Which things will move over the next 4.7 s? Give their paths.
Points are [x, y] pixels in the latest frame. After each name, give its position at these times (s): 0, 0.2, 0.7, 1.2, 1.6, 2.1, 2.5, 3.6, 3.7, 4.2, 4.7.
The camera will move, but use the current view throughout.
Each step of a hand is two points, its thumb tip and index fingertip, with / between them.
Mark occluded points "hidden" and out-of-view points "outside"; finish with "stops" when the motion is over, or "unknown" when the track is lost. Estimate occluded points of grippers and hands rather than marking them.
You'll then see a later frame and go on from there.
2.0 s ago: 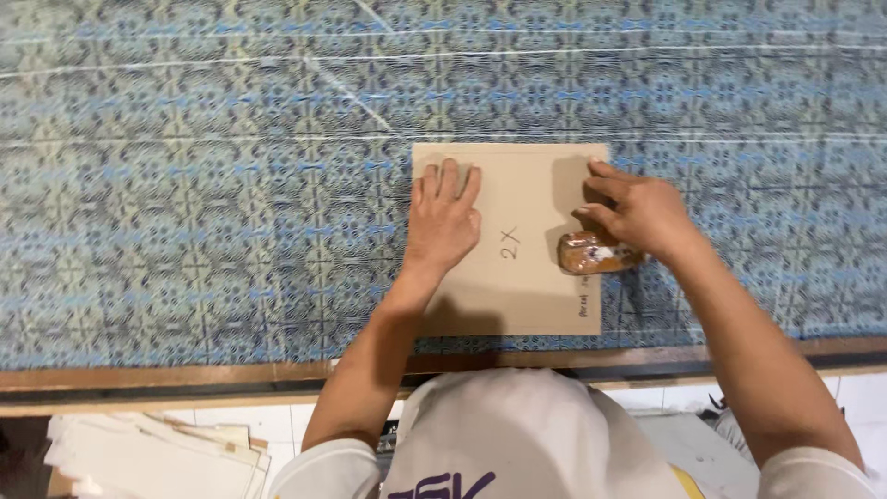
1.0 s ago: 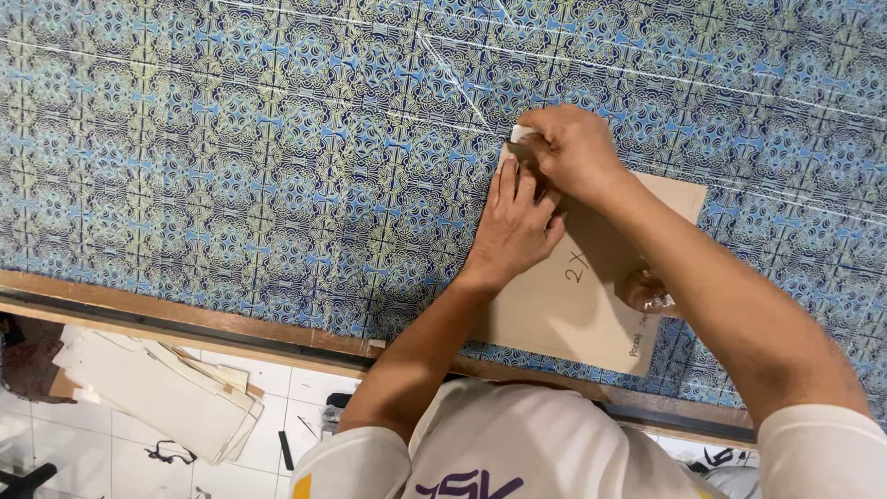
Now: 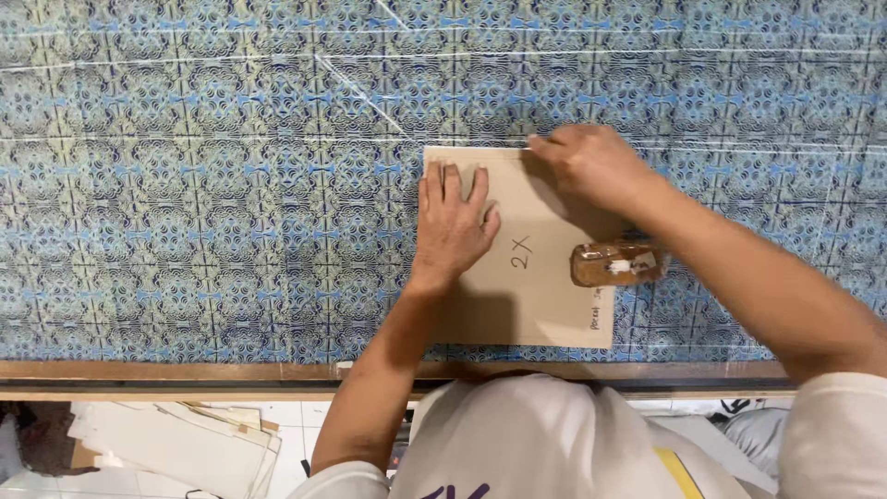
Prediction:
white tailor's chalk: [532, 140] [615, 144] [662, 169] [545, 141] [546, 124] [549, 172] [559, 191] [590, 278] [610, 271] [779, 272] hidden
left hand: [494, 206]/[479, 166] [493, 206]/[480, 165] [531, 203]/[518, 163] [555, 240]/[548, 212] [556, 252]/[552, 205] [535, 243]/[536, 235] [548, 178]/[567, 158] [550, 262]/[557, 224] [550, 264]/[558, 227] [552, 248]/[535, 221] [526, 248]/[509, 249]
right hand: [549, 170]/[534, 141] [641, 166]/[615, 143] [672, 181]/[678, 173] [546, 142]/[556, 122] [549, 128]/[557, 110] [553, 178]/[556, 165] [567, 199]/[568, 186] [598, 288]/[601, 280] [618, 279]/[623, 275] [780, 252]/[781, 252] [715, 238]/[740, 193]

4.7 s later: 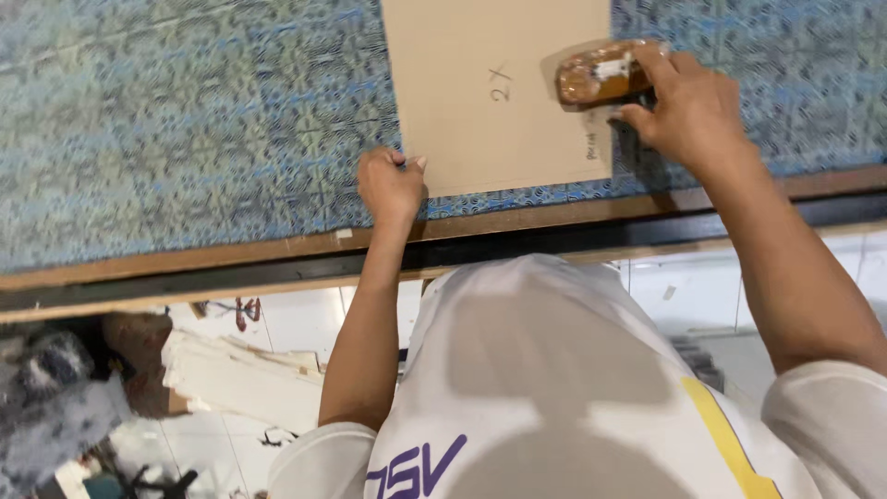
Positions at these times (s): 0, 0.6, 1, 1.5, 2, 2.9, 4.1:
white tailor's chalk: hidden hidden hidden [438, 191] [397, 199] hidden [549, 192]
left hand: [420, 161]/[399, 164] [408, 161]/[389, 165] [400, 175]/[383, 180] [402, 165]/[383, 171] [402, 160]/[384, 167] [404, 159]/[384, 167] [463, 196]/[454, 156]
right hand: [620, 112]/[638, 48] [578, 170]/[591, 128] [539, 109]/[545, 90] [446, 198]/[433, 186] [414, 202]/[397, 193] [401, 212]/[389, 208] [575, 206]/[562, 192]

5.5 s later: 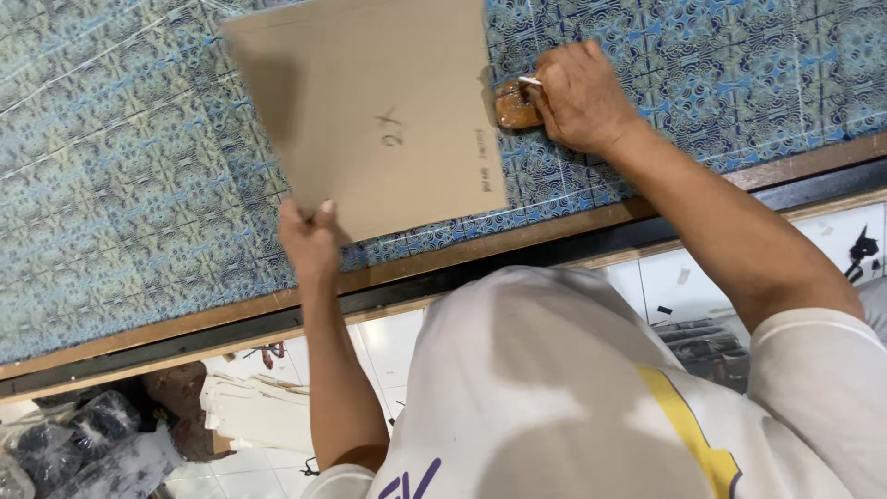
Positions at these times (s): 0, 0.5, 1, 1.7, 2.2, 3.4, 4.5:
brown cardboard template marked 2X: [380, 121] [190, 168] [225, 183] [226, 163] [366, 138] [387, 128] [414, 154]
white tailor's chalk: [529, 80] [532, 81] [559, 65] [536, 146] [562, 161] [548, 167] [571, 186]
brown plastic-wrapped weight: [534, 103] [527, 105] [544, 99] [735, 54] stops
left hand: [329, 208]/[315, 204] [207, 259]/[189, 254] [201, 259]/[187, 245] [203, 241]/[185, 225] [317, 210]/[307, 194] [488, 209]/[492, 179] [355, 213]/[331, 196]
right hand: [536, 89]/[543, 76] [536, 90]/[546, 89] [566, 81]/[572, 85] [534, 153]/[540, 151] [561, 169]/[565, 155] [548, 173]/[558, 172] [575, 183]/[577, 164]

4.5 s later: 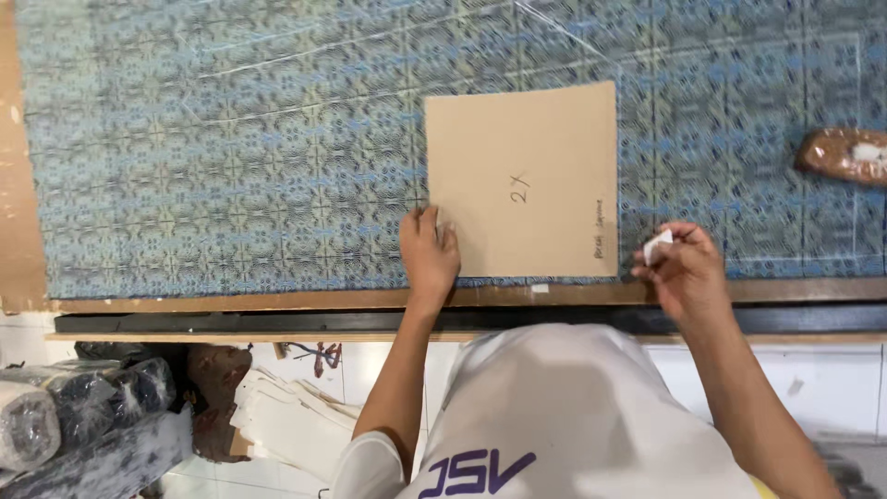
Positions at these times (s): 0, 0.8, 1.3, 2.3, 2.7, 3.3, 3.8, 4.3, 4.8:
brown cardboard template marked 2X: [523, 184] [526, 182] [542, 185] [517, 176] [517, 172] [520, 171] stops
right hand: [663, 245]/[667, 228] [618, 236]/[631, 213] [625, 248]/[641, 215] [602, 231]/[616, 199] [600, 228]/[615, 199] [603, 230]/[617, 201] [617, 212]/[627, 162] [611, 200]/[604, 124] [615, 201]/[609, 117]

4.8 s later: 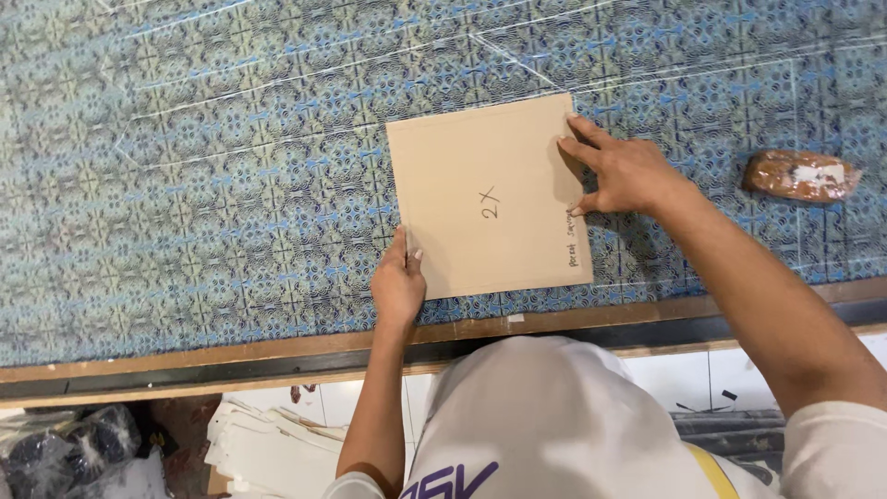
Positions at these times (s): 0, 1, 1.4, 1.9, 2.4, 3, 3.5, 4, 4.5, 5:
left hand: [417, 252]/[398, 227] [413, 252]/[399, 228] [408, 251]/[396, 230] [410, 252]/[399, 232] [409, 258]/[396, 234] [414, 208]/[390, 181] [408, 177]/[394, 148] [409, 173]/[398, 150] [417, 176]/[408, 150] [418, 176]/[413, 148]
right hand: [577, 220]/[565, 140] [579, 222]/[569, 143] [576, 221]/[570, 147] [573, 222]/[569, 149] [574, 218]/[570, 147] [578, 221]/[576, 151] [576, 221]/[573, 146] [571, 225]/[574, 150] [579, 223]/[581, 151] [588, 220]/[584, 155]

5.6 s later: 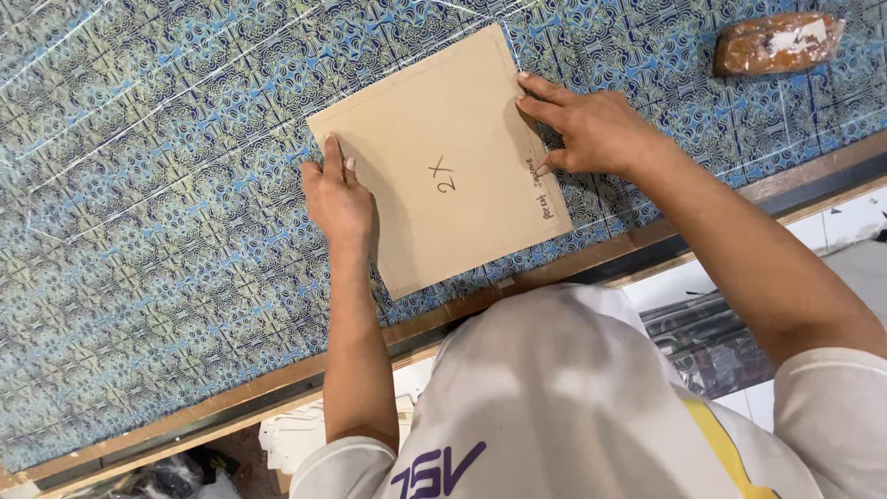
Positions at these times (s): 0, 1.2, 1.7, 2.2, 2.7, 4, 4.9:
brown cardboard template marked 2X: [439, 166] [452, 169] [453, 171] [458, 180] [454, 187] [456, 182] [452, 165]
left hand: [347, 162]/[331, 137] [357, 165]/[341, 138] [361, 170]/[343, 141] [360, 186]/[343, 151] [350, 200]/[329, 163] [359, 187]/[340, 152] [360, 169]/[345, 139]
right hand: [545, 169]/[524, 100] [549, 176]/[523, 112] [555, 174]/[521, 116] [561, 180]/[537, 122] [566, 192]/[552, 142] [557, 186]/[546, 138] [559, 174]/[542, 123]

